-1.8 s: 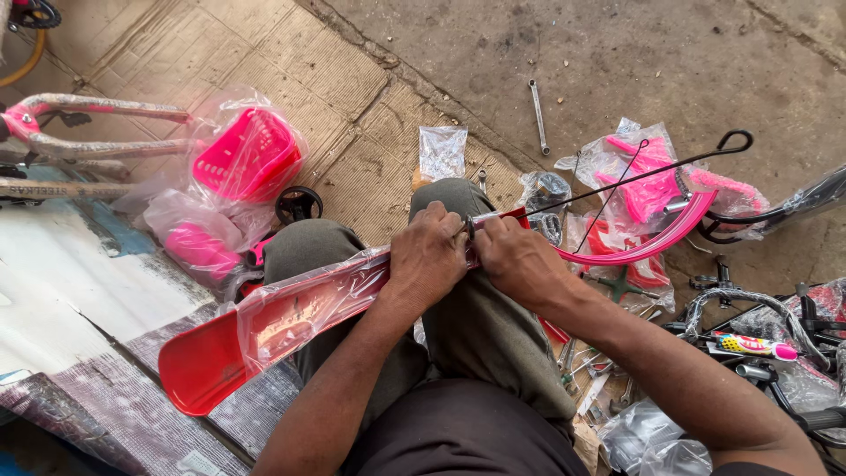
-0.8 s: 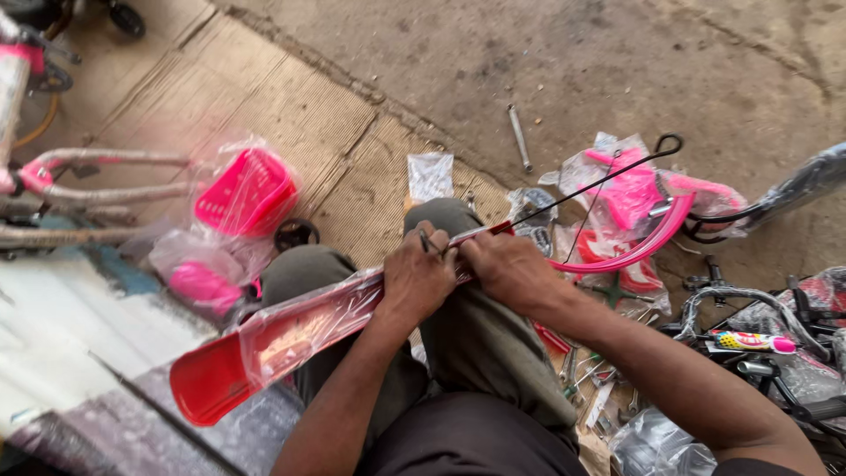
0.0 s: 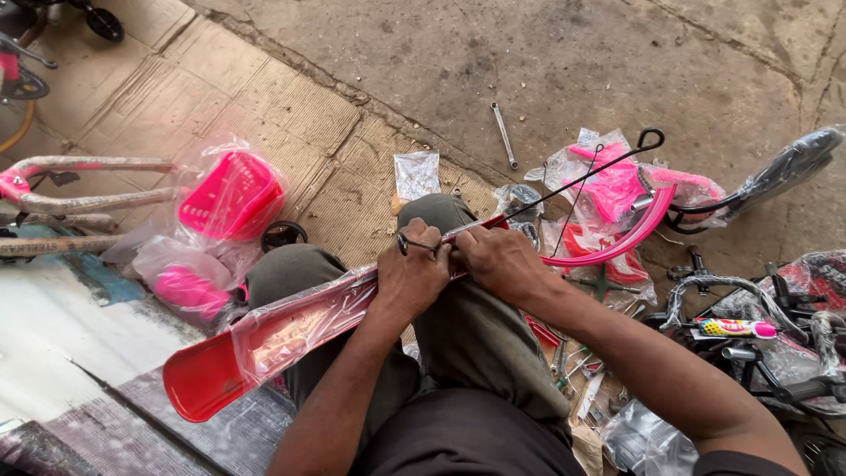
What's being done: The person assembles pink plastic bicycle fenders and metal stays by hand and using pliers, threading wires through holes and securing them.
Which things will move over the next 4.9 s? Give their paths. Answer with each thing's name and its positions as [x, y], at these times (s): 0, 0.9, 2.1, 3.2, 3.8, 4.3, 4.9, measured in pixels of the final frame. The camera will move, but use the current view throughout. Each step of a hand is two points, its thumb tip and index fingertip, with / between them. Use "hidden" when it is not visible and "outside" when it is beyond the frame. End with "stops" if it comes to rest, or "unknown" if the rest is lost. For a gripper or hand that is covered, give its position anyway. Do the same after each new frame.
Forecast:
red plastic fender in clear wrap: [330, 309] [332, 310] [339, 307] [462, 193] [351, 232] [352, 251] [360, 249]
black wire fender stay: [522, 209] [519, 209] [451, 254] [434, 144] [385, 193] [356, 223] [359, 214]
left hand: [448, 248]/[435, 246] [446, 247]/[435, 248] [451, 252]/[437, 247] [432, 154]/[441, 151] [304, 243]/[290, 239] [303, 244]/[294, 230] [308, 247]/[302, 233]
right hand: [456, 255]/[469, 248] [457, 255]/[465, 246] [515, 240]/[518, 227] [411, 250]/[413, 227] [385, 254]/[372, 235] [419, 272]/[424, 251] [432, 246]/[434, 245]

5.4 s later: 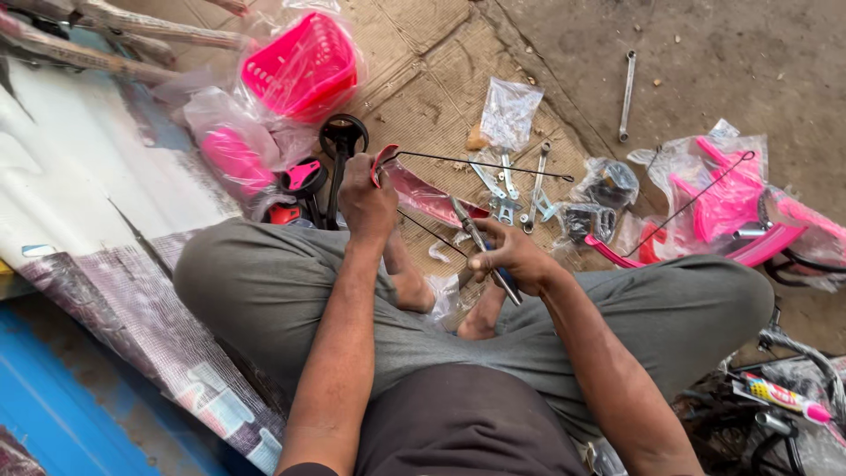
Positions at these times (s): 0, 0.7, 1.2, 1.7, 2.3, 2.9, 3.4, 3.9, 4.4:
black wire fender stay: [430, 156] [435, 167] [437, 179] [442, 189] [437, 190] [437, 189] [431, 185] [436, 177] [439, 175]
blue-handled pliers: [481, 245] [459, 228] [428, 205] [433, 221] [426, 214] [427, 219] [434, 221] [425, 215] [431, 202]
left hand: [379, 170]/[377, 163] [379, 177]/[376, 172] [382, 179]/[386, 174] [388, 184]/[393, 180] [380, 185]/[396, 174] [382, 185]/[388, 183] [386, 177]/[385, 178] stops
right hand: [472, 264]/[468, 222] [466, 273]/[461, 256] [438, 236]/[438, 194] [441, 243]/[445, 209] [453, 237]/[446, 202] [443, 248]/[439, 215] [439, 245]/[441, 214] [432, 241]/[435, 219] [452, 226]/[445, 190]

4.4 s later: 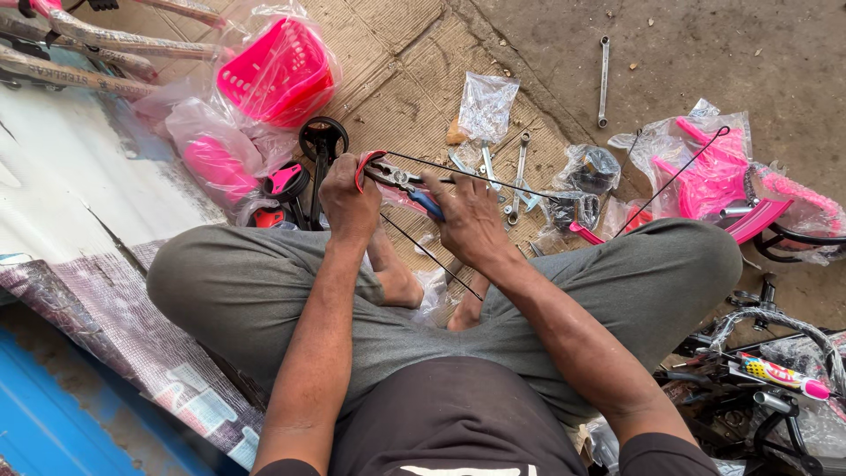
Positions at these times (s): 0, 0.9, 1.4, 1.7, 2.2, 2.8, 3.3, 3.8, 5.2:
red plastic fender in clear wrap: [394, 188] [397, 192] [398, 193] [403, 186] [397, 187] [418, 154] [401, 160] [392, 151] [398, 154]
black wire fender stay: [420, 161] [424, 168] [426, 178] [427, 176] [424, 170] [450, 137] [437, 141] [425, 127] [432, 127]
blue-handled pliers: [414, 189] [420, 193] [421, 205] [420, 207] [420, 194] [442, 163] [424, 168] [416, 156] [423, 152]
left hand: [360, 168]/[361, 168] [362, 171]/[364, 171] [371, 175]/[374, 175] [372, 174]/[373, 175] [365, 171]/[368, 171] [395, 131]/[398, 118] [375, 134]/[375, 130] [367, 121]/[367, 122] [368, 123]/[370, 117]
right hand: [438, 211]/[427, 175] [447, 204]/[438, 180] [435, 225]/[429, 197] [429, 232]/[424, 191] [434, 217]/[424, 180] [451, 178]/[456, 139] [432, 195]/[429, 169] [433, 183]/[422, 147] [440, 170]/[429, 131]

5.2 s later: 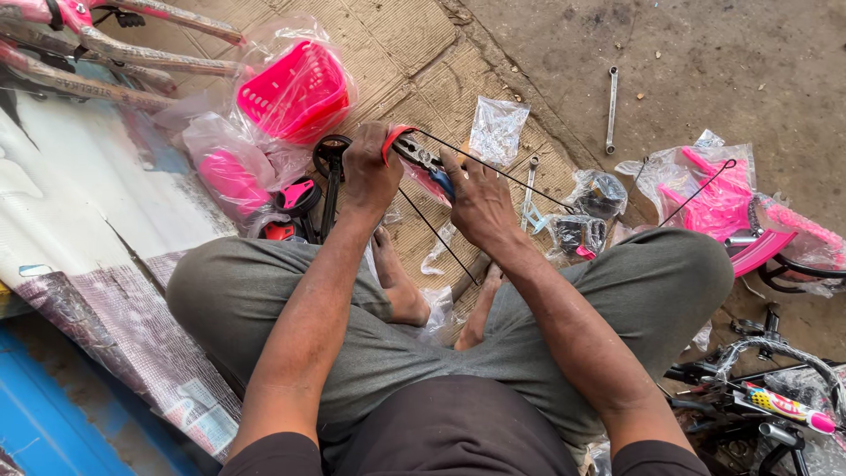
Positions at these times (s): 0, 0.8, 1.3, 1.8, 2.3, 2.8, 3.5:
blue-handled pliers: [436, 169] [432, 185] [439, 182] [435, 185] [439, 189] [436, 182] [430, 186]
left hand: [386, 139]/[388, 134] [393, 154]/[392, 145] [389, 152]/[390, 146] [387, 157]/[389, 148] [384, 148]/[378, 146] [378, 150]/[379, 147] [377, 156]/[379, 151]
right hand: [452, 186]/[444, 149] [435, 210]/[434, 177] [448, 193]/[442, 162] [437, 218]/[428, 183] [442, 219]/[443, 214] [456, 203]/[445, 172] [450, 216]/[442, 194]

